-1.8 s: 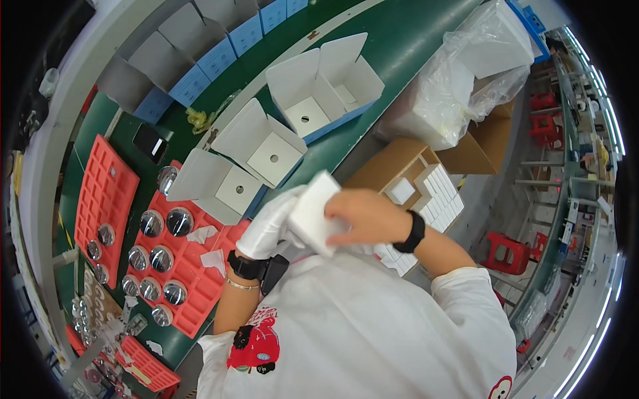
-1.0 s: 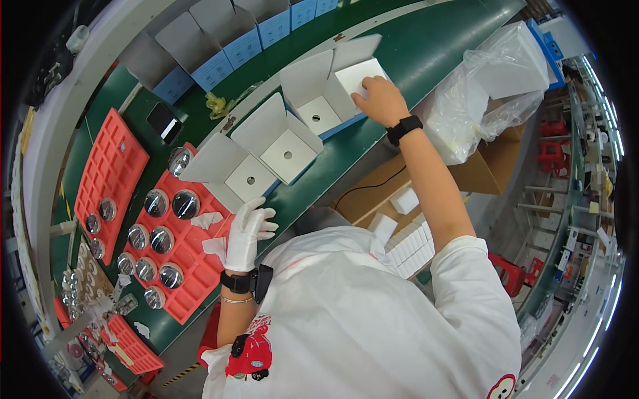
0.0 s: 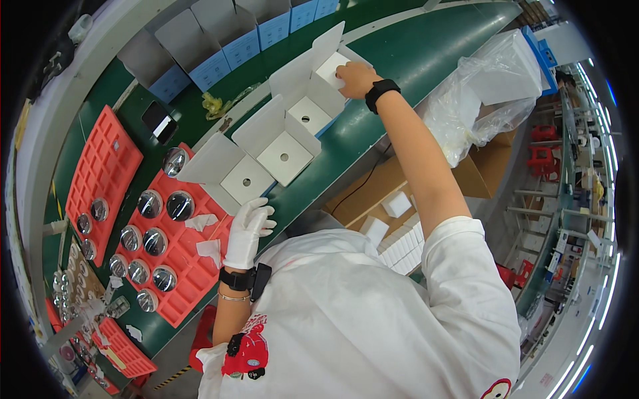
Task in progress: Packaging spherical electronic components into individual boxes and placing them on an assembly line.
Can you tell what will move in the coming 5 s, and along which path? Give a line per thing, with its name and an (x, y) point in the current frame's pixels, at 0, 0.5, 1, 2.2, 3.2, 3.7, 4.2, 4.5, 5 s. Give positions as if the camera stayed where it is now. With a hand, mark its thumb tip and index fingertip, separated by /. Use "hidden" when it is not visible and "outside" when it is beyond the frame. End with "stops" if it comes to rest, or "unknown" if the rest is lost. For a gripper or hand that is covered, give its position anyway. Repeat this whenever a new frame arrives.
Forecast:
small white cardboard insert box: (332, 70) (347, 76) (390, 99) (380, 97) (377, 101) hidden hidden hidden hidden
open blue product box: (337, 74) (351, 79) (400, 108) (400, 100) (397, 96) (391, 99) (383, 103) stops
white foam insert: hidden hidden hidden hidden hidden (380, 229) (380, 229) (380, 229) (366, 228)
left hand: (262, 210)/(265, 200) (343, 119)/(347, 92) (359, 135)/(369, 105) (363, 125)/(369, 102) (368, 136)/(371, 99) (343, 159)/(342, 131) (288, 186)/(285, 170) (272, 179)/(270, 158) (309, 251)/(318, 230)
right hand: (344, 89)/(341, 77) (353, 99)/(354, 86) (384, 114)/(397, 109) (367, 114)/(379, 114) (370, 109)/(375, 91) (357, 124)/(360, 121) (369, 116)/(373, 117) (438, 191)/(435, 181) (355, 248)/(370, 255)

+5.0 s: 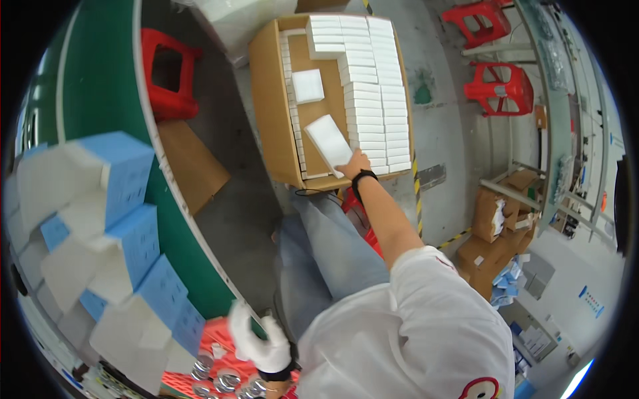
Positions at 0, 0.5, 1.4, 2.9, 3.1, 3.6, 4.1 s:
white foam insert: (323, 133) (312, 143) (298, 337) (270, 346) (261, 363) (116, 282) (147, 232)
white foam insert: (337, 158) (353, 147) (205, 340) (172, 369) stops
left hand: (267, 316)/(244, 303) (301, 262)/(286, 241) (293, 364)/(272, 353) (263, 373)/(244, 363) (250, 368)/(231, 358) (185, 332)/(163, 339) (182, 333)/(163, 340)
right hand: (335, 169)/(357, 150) (337, 164)/(333, 147) (258, 343)/(241, 350) (215, 383)/(197, 379) outside (153, 313)/(140, 317) (156, 260)/(161, 253)

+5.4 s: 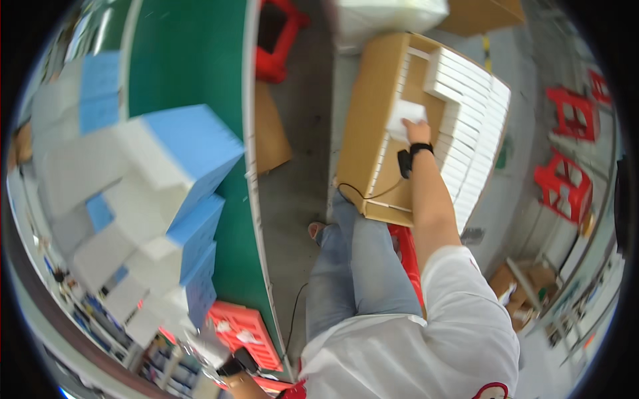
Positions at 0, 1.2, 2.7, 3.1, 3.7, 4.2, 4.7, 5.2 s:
white foam insert: (406, 119) hidden (143, 266) stops
white sphere with clear dome: (243, 363) (243, 363) (233, 378) outside outside outside (183, 390) (170, 365)
left hand: (184, 329)/(184, 317) (259, 340)/(245, 337) (229, 379)/(224, 366) outside/(189, 398) outside outside outside/(161, 384) (175, 368)/(160, 347)
right hand: (399, 117)/(406, 120) (209, 137)/(207, 128) (232, 294)/(217, 291) outside/(194, 387) outside outside/(179, 385) (160, 358)/(180, 369) (183, 324)/(173, 317)

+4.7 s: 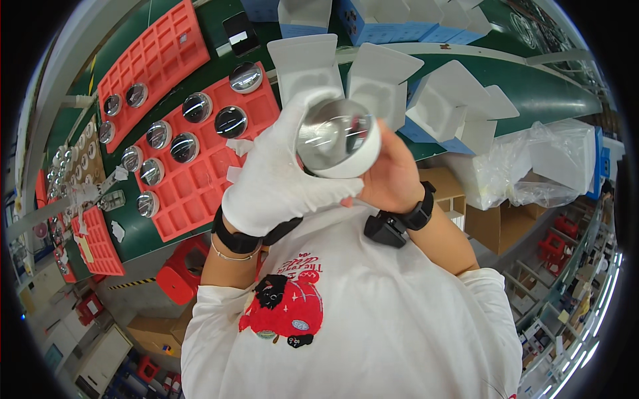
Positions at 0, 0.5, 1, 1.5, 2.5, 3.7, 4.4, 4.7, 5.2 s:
white sphere with clear dome: (338, 139) (284, 95) (317, 90) (319, 91) (314, 96) (321, 93) stops
white sphere with clear dome: (231, 122) (231, 122) (231, 122) (231, 122) (231, 122) (230, 117) (379, 158) (414, 176) (403, 186)
left hand: (351, 168)/(338, 97) (302, 107)/(277, 73) (318, 106)/(323, 78) (324, 105)/(325, 73) (319, 104)/(318, 83) (248, 127)/(228, 102) (392, 186)/(380, 80) (400, 214)/(438, 108) (398, 214)/(432, 128)
right hand: (389, 113)/(326, 122) (350, 119)/(351, 106) (339, 121)/(338, 116) (343, 121)/(342, 113) (344, 122)/(342, 113) (363, 117)/(360, 109) (377, 219)/(390, 108) (393, 219)/(443, 125) (397, 185)/(439, 146)

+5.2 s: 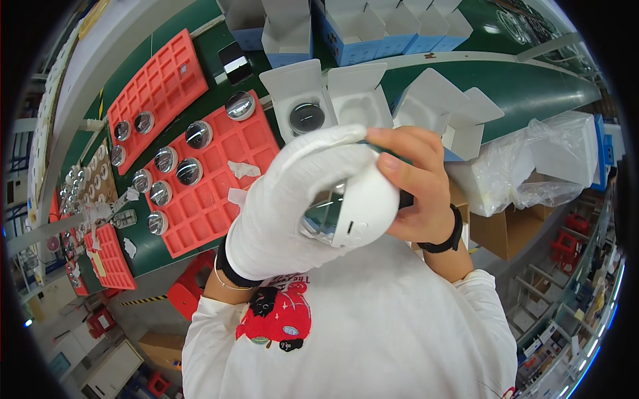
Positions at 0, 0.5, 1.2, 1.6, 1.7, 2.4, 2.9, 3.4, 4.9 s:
white sphere with clear dome: (349, 198) (364, 112) hidden hidden hidden (354, 117) (354, 117) (354, 117) hidden
white sphere with clear dome: (240, 105) (240, 105) (240, 105) (240, 105) (240, 105) (241, 105) (241, 105) (241, 149) (356, 218)
left hand: (358, 224)/(360, 143) (375, 140)/(366, 94) (361, 122)/(352, 107) (357, 120)/(349, 115) (355, 121)/(348, 115) (313, 81)/(310, 76) (254, 115)/(237, 89) (266, 168)/(226, 118) (368, 196)/(369, 112)
right hand: (357, 198)/(372, 157) (385, 123)/(388, 119) (380, 118)/(383, 117) (378, 119)/(381, 117) (378, 119)/(380, 116) (384, 117)/(385, 116) (389, 121)/(391, 118) (309, 161)/(309, 131) (333, 236)/(379, 158)

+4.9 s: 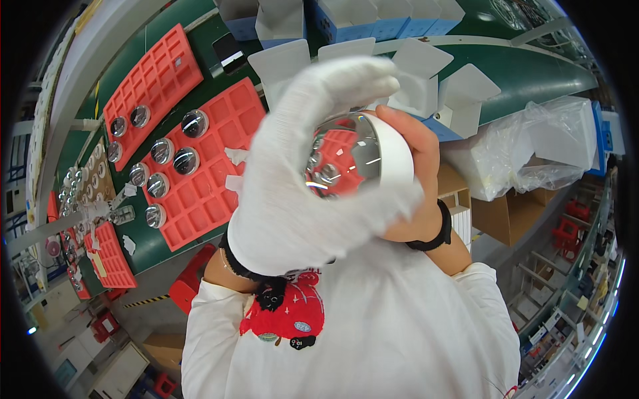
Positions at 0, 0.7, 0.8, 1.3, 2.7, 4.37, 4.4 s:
white sphere with clear dome: (359, 162) (356, 166) (360, 167) (357, 177) (349, 186) (366, 189) (368, 185)
left hand: (371, 137)/(366, 59) (361, 113)/(367, 67) (368, 100)/(367, 57) (387, 202)/(380, 81) (356, 153)/(362, 69) (321, 120)/(359, 71) (325, 118)/(363, 70)
right hand: (335, 204)/(379, 112) (334, 204)/(372, 110) (332, 205)/(376, 110) (331, 219)/(382, 115) (328, 215)/(372, 124) (339, 235)/(383, 126) (343, 240)/(381, 123)

